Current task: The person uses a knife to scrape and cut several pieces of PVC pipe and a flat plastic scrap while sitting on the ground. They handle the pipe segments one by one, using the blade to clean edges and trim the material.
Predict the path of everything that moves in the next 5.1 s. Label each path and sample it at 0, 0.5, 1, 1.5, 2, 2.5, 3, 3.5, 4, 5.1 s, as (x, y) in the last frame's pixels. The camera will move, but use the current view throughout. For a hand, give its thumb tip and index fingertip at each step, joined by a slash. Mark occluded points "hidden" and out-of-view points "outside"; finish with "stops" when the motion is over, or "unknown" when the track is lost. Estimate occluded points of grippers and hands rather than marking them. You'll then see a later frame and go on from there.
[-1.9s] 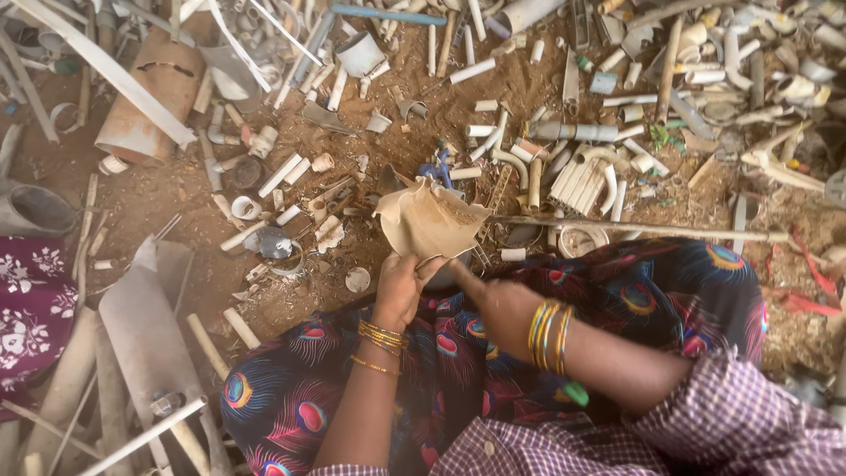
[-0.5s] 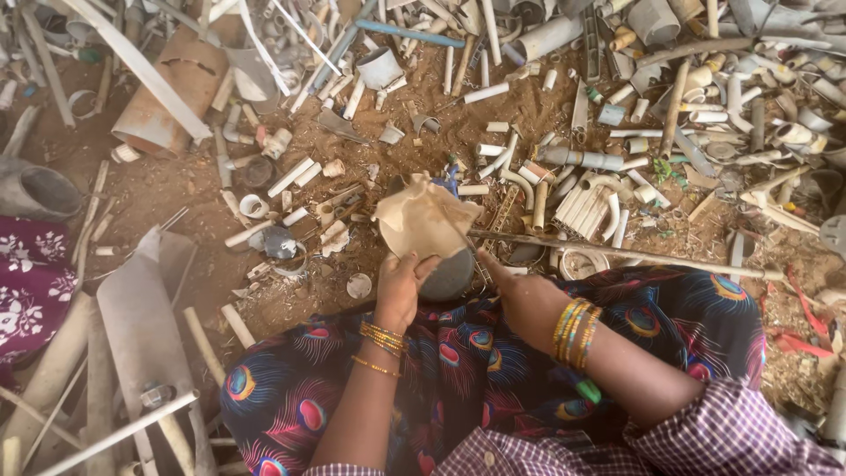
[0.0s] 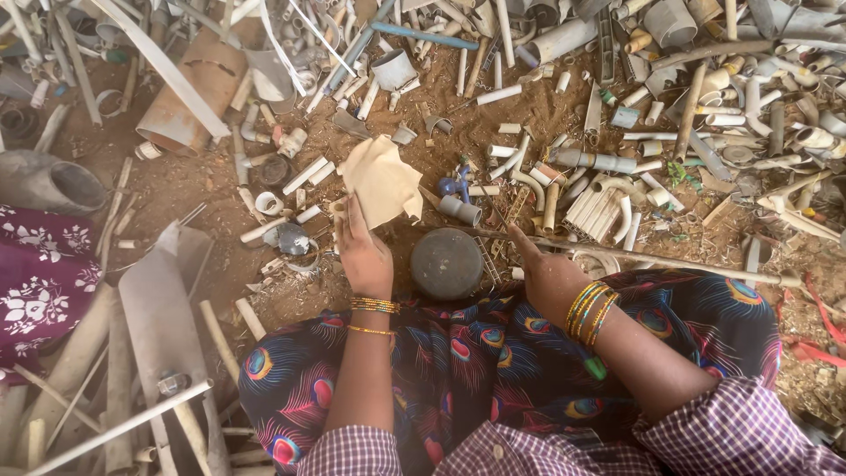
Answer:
beige jagged plastic scrap: (381, 180) (360, 192) (403, 204) (421, 211) (419, 206) (424, 208) (430, 209) (430, 210) (432, 209) (411, 206)
green-handled knife: (509, 229) (492, 238) (477, 248) (484, 246) stops
left hand: (367, 232)/(348, 191) (353, 221)/(354, 220) (384, 232)/(387, 218) (397, 238)/(403, 226) (396, 238)/(403, 226) (401, 238)/(407, 228) (407, 239)/(410, 231) (406, 239)/(411, 228) (407, 239)/(411, 228) (391, 236)/(396, 222)
right hand: (531, 273)/(519, 220) (516, 276)/(505, 228) (505, 284)/(488, 240) (509, 281)/(490, 234) stops

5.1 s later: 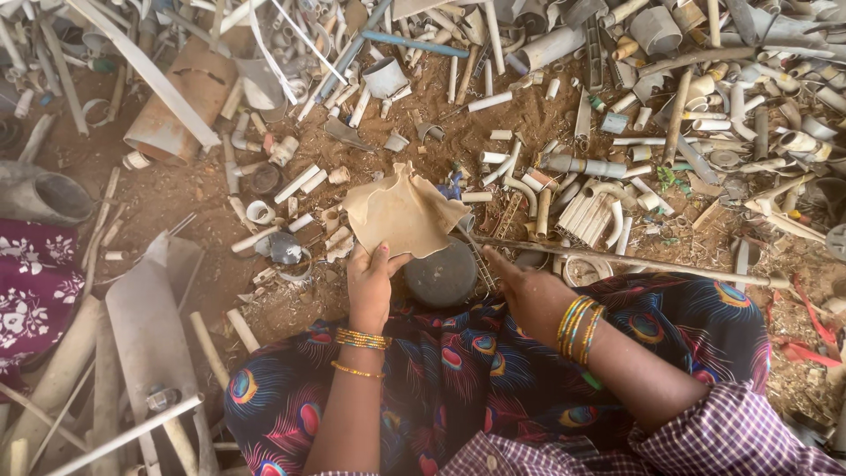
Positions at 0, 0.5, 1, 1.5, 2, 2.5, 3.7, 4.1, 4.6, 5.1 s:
beige jagged plastic scrap: (403, 213) (404, 214) (410, 215) (399, 213) (387, 208) (387, 205) (387, 196) (385, 191) (385, 193) (394, 192)
green-handled knife: (480, 247) (481, 248) (480, 245) (482, 248) (481, 257) (487, 252) (445, 277) (450, 262) (442, 274) (459, 246)
left hand: (383, 244)/(388, 228) (383, 244)/(388, 230) (387, 246)/(392, 233) (380, 243)/(383, 227) (371, 241)/(375, 229) (371, 233)/(371, 230) (378, 235)/(379, 218) (375, 237)/(377, 218) (375, 235)/(373, 217) (373, 235)/(365, 213)
right hand: (504, 289)/(489, 244) (506, 288)/(490, 243) (504, 287)/(489, 242) (506, 286)/(490, 241) (506, 292)/(487, 250) (510, 285)/(493, 243) (470, 309)/(457, 266) (473, 312)/(459, 267) (469, 309)/(453, 259) (475, 286)/(469, 258)

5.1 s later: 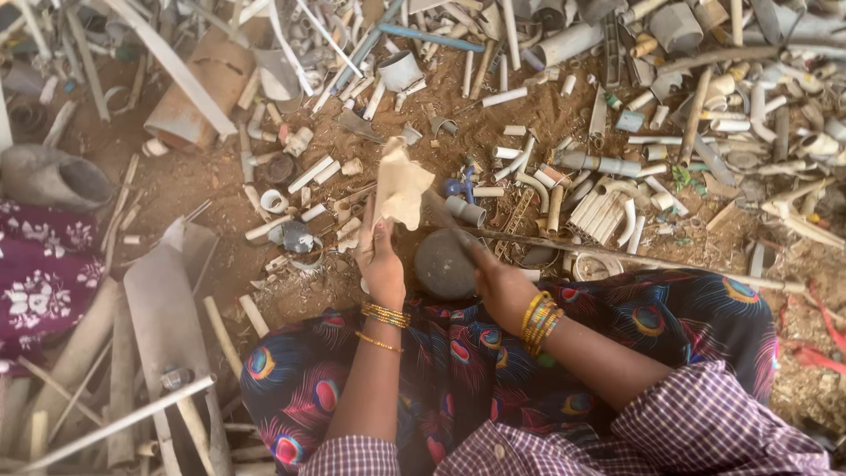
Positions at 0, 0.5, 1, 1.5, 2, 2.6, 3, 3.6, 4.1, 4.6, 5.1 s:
beige jagged plastic scrap: (402, 185) (353, 207) hidden hidden hidden hidden hidden hidden hidden hidden hidden
green-handled knife: (465, 239) (503, 199) (551, 163) (598, 247) (722, 194) (696, 207) (653, 192) (528, 252) (507, 240) (510, 243) (508, 255)
short grey PVC pipe fitting: (465, 210) (465, 210) (465, 210) (465, 210) (465, 210) (482, 199) (489, 165) (474, 232) (477, 219) stops
left hand: (381, 227)/(373, 206) (392, 241)/(389, 218) (262, 349)/(251, 332) (331, 165)/(345, 144) (458, 197)/(462, 188) (485, 204)/(466, 205) (486, 167)/(481, 180) (456, 255)/(468, 256) (455, 245)/(466, 252) (449, 242)/(468, 254) (444, 242)/(465, 249)
right hand: (481, 279)/(474, 251) (502, 219)/(505, 210) (540, 183)/(538, 164) (598, 285)/(603, 234) (709, 233)/(705, 217) (688, 262)/(681, 242) (652, 216)/(634, 192) (545, 287)/(533, 244) (519, 267)/(517, 243) (523, 262)/(526, 247) (513, 263)/(514, 249)

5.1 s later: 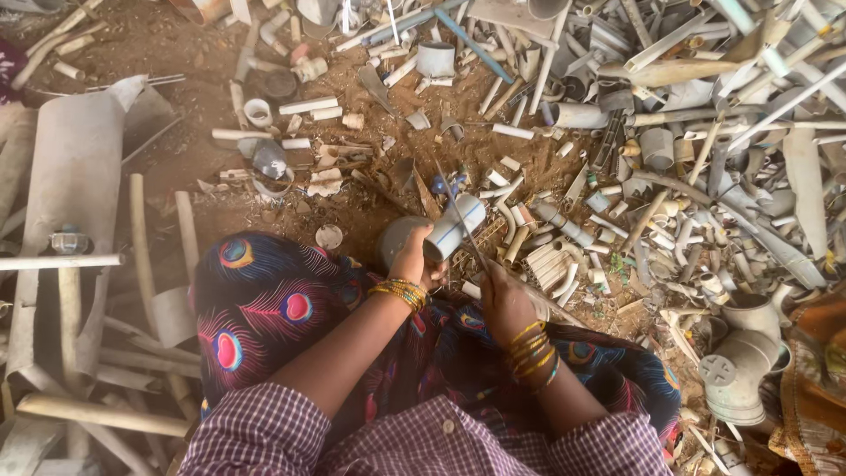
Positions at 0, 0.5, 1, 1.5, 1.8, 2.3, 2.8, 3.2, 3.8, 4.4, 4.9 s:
green-handled knife: (481, 260) (485, 260) (488, 260) (499, 256) (496, 259) (507, 252) (474, 265) (500, 258) (487, 267) (467, 263) (497, 247)
short grey PVC pipe fitting: (455, 226) (455, 225) (458, 228) (466, 233) (466, 234) (464, 231) (467, 227) (468, 227) (470, 233) stops
left hand: (427, 225)/(439, 240) (425, 222)/(442, 242) (430, 225)/(443, 245) (443, 232)/(448, 255) (443, 235)/(449, 259) (458, 248)/(453, 245) (464, 259)/(447, 227) stops
right hand: (484, 268)/(486, 258) (489, 271)/(491, 259) (493, 272)/(493, 267) (502, 271)/(499, 272) (494, 269)/(492, 265) (501, 266)/(500, 269) (489, 279)/(494, 280) (493, 270)/(491, 273) (490, 273)/(489, 272) (480, 280)/(483, 281) (495, 271)/(493, 276)

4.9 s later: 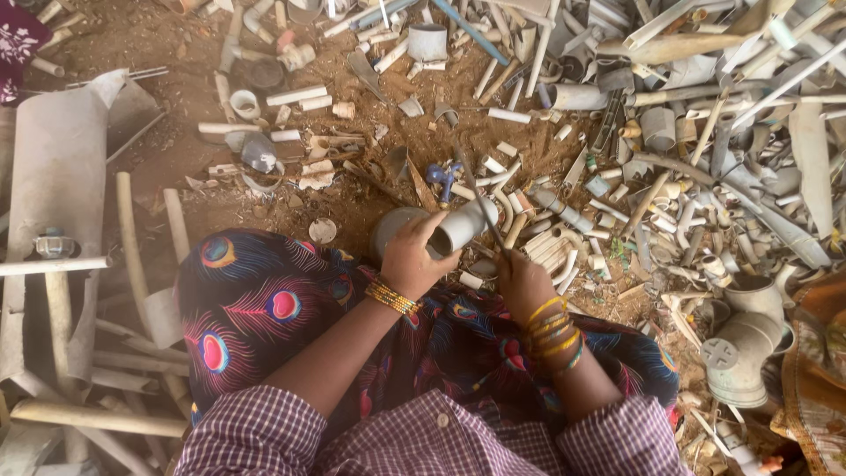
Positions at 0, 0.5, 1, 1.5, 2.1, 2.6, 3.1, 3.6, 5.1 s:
green-handled knife: (496, 235) (481, 246) (522, 218) (538, 229) (492, 234) (471, 252) (486, 243) (498, 235) (479, 246)
short grey PVC pipe fitting: (464, 226) (467, 226) (471, 226) (487, 236) (459, 218) stops
left hand: (459, 250)/(443, 211) (458, 252)/(447, 212) (458, 252)/(453, 212) (473, 261)/(465, 232) (452, 246)/(441, 214) (449, 250)/(439, 208) (448, 252)/(447, 211) (446, 254)/(452, 214) (454, 246)/(440, 206)
right hand: (494, 261)/(493, 266) (488, 265)/(494, 268) (514, 238)/(504, 241) (517, 238)/(519, 241) (493, 258)/(490, 262) (483, 270)/(489, 272) (491, 258)/(488, 255) (498, 256)/(497, 266) (491, 262)/(495, 259)

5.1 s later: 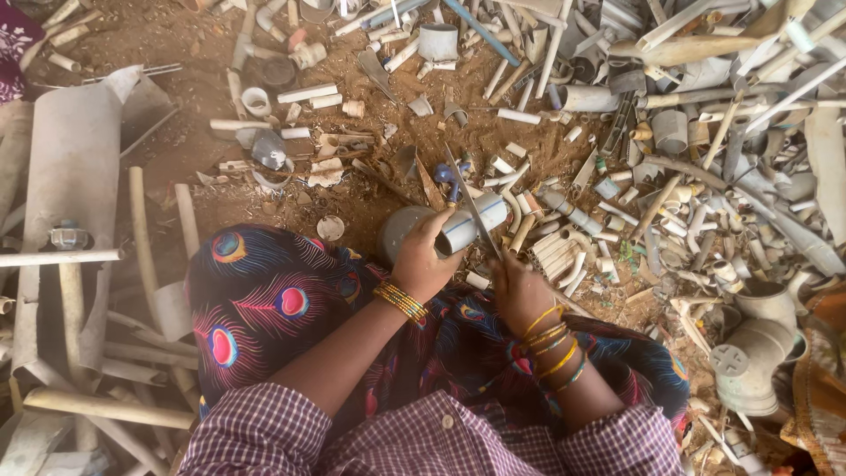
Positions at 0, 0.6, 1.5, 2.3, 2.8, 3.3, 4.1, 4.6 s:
green-handled knife: (489, 246) (500, 245) (511, 235) (488, 247) (491, 249) (552, 230) (540, 196) (609, 222)
short grey PVC pipe fitting: (472, 223) (466, 222) (472, 225) (471, 228) (464, 223) (462, 216) (394, 152) hidden
left hand: (465, 246)/(451, 205) (466, 245)/(447, 205) (463, 250)/(457, 210) (459, 253)/(458, 213) (458, 247)/(435, 197) (461, 242)/(440, 204) (379, 191)/(370, 170) (92, 200)/(111, 192)
right hand: (502, 263)/(505, 259) (504, 254)/(508, 254) (510, 253)/(515, 257) (501, 263)/(503, 259) (489, 268)/(496, 267) (526, 244)/(519, 240) (513, 219)/(527, 215) (583, 231)/(601, 225)

